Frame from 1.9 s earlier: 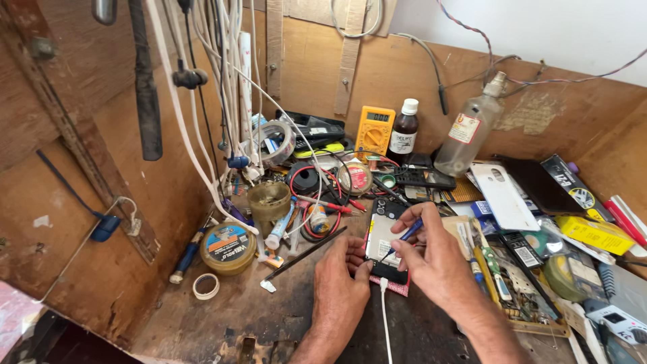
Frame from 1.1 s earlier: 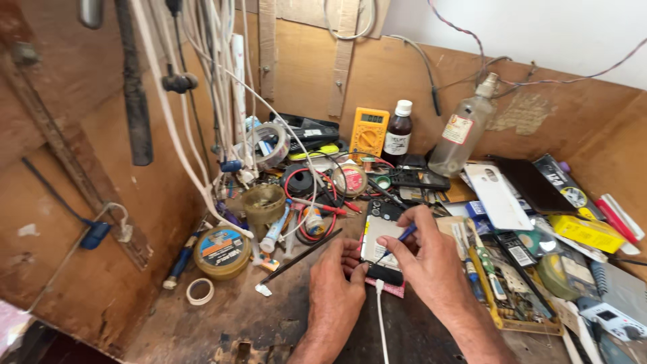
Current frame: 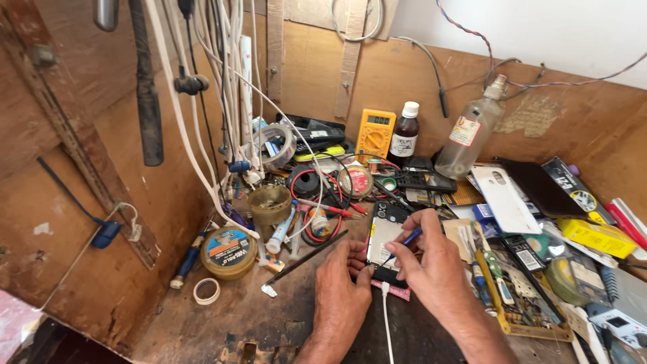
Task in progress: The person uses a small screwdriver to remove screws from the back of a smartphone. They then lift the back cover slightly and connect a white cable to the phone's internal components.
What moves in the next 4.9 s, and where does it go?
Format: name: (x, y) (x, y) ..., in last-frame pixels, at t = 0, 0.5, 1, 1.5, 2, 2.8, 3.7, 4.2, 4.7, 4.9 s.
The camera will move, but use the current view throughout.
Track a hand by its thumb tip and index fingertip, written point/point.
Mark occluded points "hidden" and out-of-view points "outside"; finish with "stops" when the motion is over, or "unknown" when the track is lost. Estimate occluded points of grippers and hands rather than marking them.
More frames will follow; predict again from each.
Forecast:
small blue screwdriver: (406, 242) (409, 240) (409, 241) (480, 230) (456, 248) (442, 233) (438, 223) (433, 231) (437, 233) (431, 233)
right hand: (391, 247)/(407, 228) (393, 245)/(410, 230) (393, 245)/(410, 233) (490, 216)/(511, 199) (440, 249)/(444, 244) (426, 235)/(437, 232) (427, 221)/(430, 229) (420, 229)/(425, 228) (422, 232)/(427, 236) (418, 231)/(419, 234)

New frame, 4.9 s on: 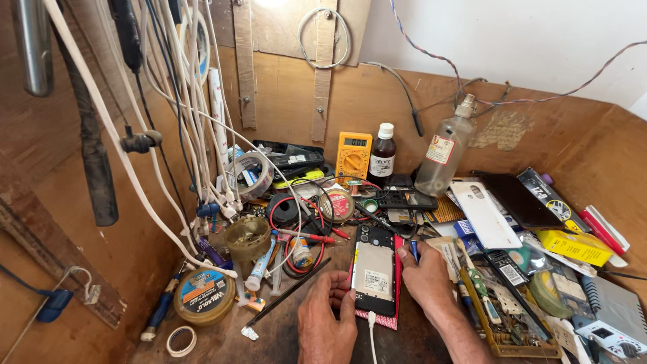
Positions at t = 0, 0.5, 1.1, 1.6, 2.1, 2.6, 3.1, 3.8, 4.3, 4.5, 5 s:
small blue screwdriver: (414, 253) (427, 253) (420, 288) (421, 287) (430, 284) (443, 297) (432, 267) (402, 269) (391, 272) stops
left hand: (350, 293)/(345, 275) (350, 291)/(344, 272) (389, 281)/(385, 270) (395, 283)/(388, 272) (396, 279)/(390, 273) (349, 257)/(340, 259) (334, 264)/(321, 263) (342, 268)/(327, 264) stops
right hand: (402, 252)/(403, 254) (414, 250)/(413, 251) (407, 284)/(409, 285) (408, 281)/(412, 281) (410, 275)/(410, 273) (437, 266)/(423, 263) (435, 262)/(436, 256) (403, 267)/(421, 242) (392, 271)/(406, 248) (392, 272)/(405, 248) (386, 273)/(402, 256)

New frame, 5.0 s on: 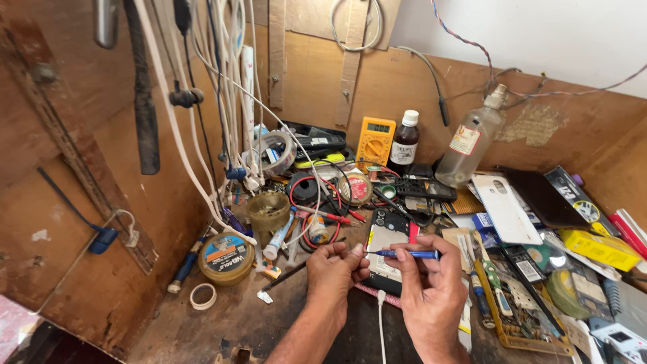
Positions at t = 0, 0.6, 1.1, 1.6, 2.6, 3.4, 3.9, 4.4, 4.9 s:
small blue screwdriver: (402, 254) (404, 255) (407, 254) (451, 253) (456, 251) (450, 249) (450, 250) (451, 250) (468, 252)
left hand: (358, 247)/(346, 245) (359, 247)/(348, 246) (358, 247)/(350, 245) (355, 246)/(349, 243) (395, 277)/(393, 255) (394, 279)/(393, 257) (395, 278)/(392, 257) (392, 278)/(392, 257) (399, 246)/(401, 239)
right hand: (402, 253)/(419, 239) (399, 251)/(414, 246) (406, 250)/(420, 244) (451, 249)/(473, 235) (456, 247)/(477, 234) (451, 246)/(470, 233) (451, 246)/(469, 233) (452, 247)/(470, 236) (472, 248)/(489, 238)

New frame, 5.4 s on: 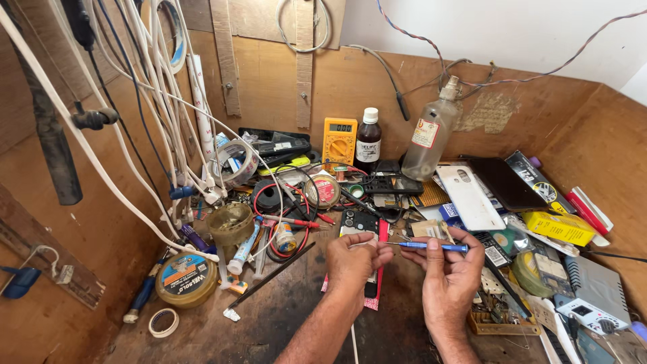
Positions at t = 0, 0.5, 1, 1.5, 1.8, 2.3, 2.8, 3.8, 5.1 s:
small blue screwdriver: (430, 246) (433, 246) (421, 258) (411, 271) (415, 258) (403, 247) (400, 249) (399, 249) (407, 244)
left hand: (373, 242)/(372, 237) (349, 254)/(351, 242) (343, 249)/(341, 236) (323, 239)/(324, 235) (318, 238)/(318, 231) (316, 240)/(317, 233) (317, 242)/(316, 233) (305, 240)/(304, 234) (378, 242)/(372, 231)
right hand: (434, 240)/(450, 230) (437, 243)/(455, 232) (404, 263)/(412, 266) (400, 278)/(409, 267) (404, 258)/(411, 262) (390, 250)/(394, 248) (388, 253)/(398, 247) (385, 249)/(392, 248) (393, 244)/(390, 243)

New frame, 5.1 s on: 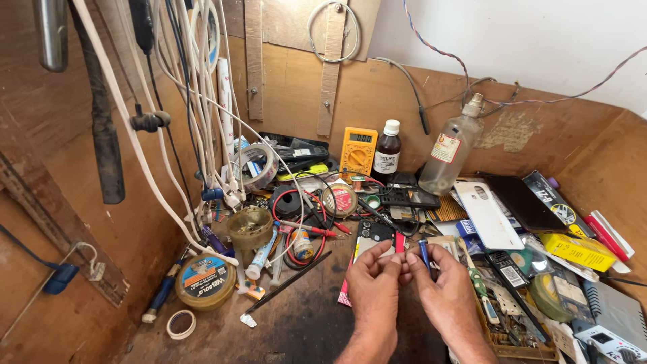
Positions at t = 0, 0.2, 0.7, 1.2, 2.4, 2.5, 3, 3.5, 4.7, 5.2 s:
small blue screwdriver: (426, 259) (429, 259) (438, 268) (456, 274) (457, 270) (458, 270) (455, 273) (451, 265) (458, 262) (446, 256)
left hand: (397, 256)/(389, 243) (402, 260)/(392, 247) (408, 260)/(400, 252) (400, 256)/(389, 251) (402, 259)/(390, 252) (403, 259)/(390, 252) (401, 258)/(389, 252) (401, 256)/(389, 253) (386, 259)/(385, 253) (394, 289)/(396, 269)
right hand: (411, 258)/(407, 257) (413, 258)/(409, 256) (426, 262)/(422, 261) (472, 245)/(446, 251) (450, 269)/(481, 252) (451, 269)/(481, 253) (445, 269)/(474, 260) (440, 264)/(462, 249) (454, 257)/(477, 240) (442, 254)/(468, 235)

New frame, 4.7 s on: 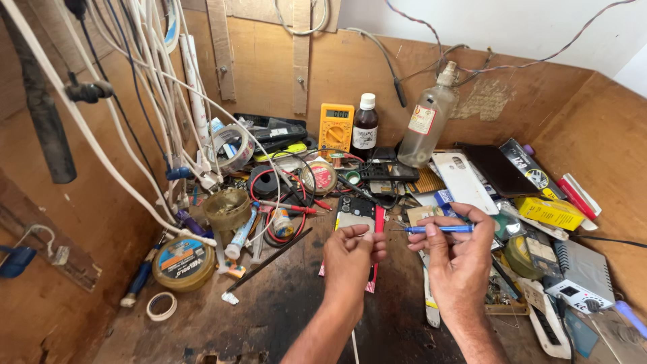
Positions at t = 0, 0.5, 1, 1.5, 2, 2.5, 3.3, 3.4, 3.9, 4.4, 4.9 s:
small blue screwdriver: (435, 230) (424, 226) (419, 224) (417, 225) (413, 227) (411, 227) (406, 223) (405, 221) (398, 214) stops
left hand: (367, 233)/(366, 227) (375, 260)/(376, 241) (375, 265)/(377, 252) (373, 268)/(376, 255) (372, 269)/(375, 255) stops
right hand: (430, 225)/(452, 208) (420, 225)/(445, 204) (414, 221)/(438, 201) (413, 222)/(435, 202) (410, 224)/(429, 204) (407, 224)/(426, 204) (403, 222)/(417, 202) (401, 218)/(413, 198) (392, 212)/(400, 191) (390, 212)/(395, 194) (391, 210)/(403, 198)

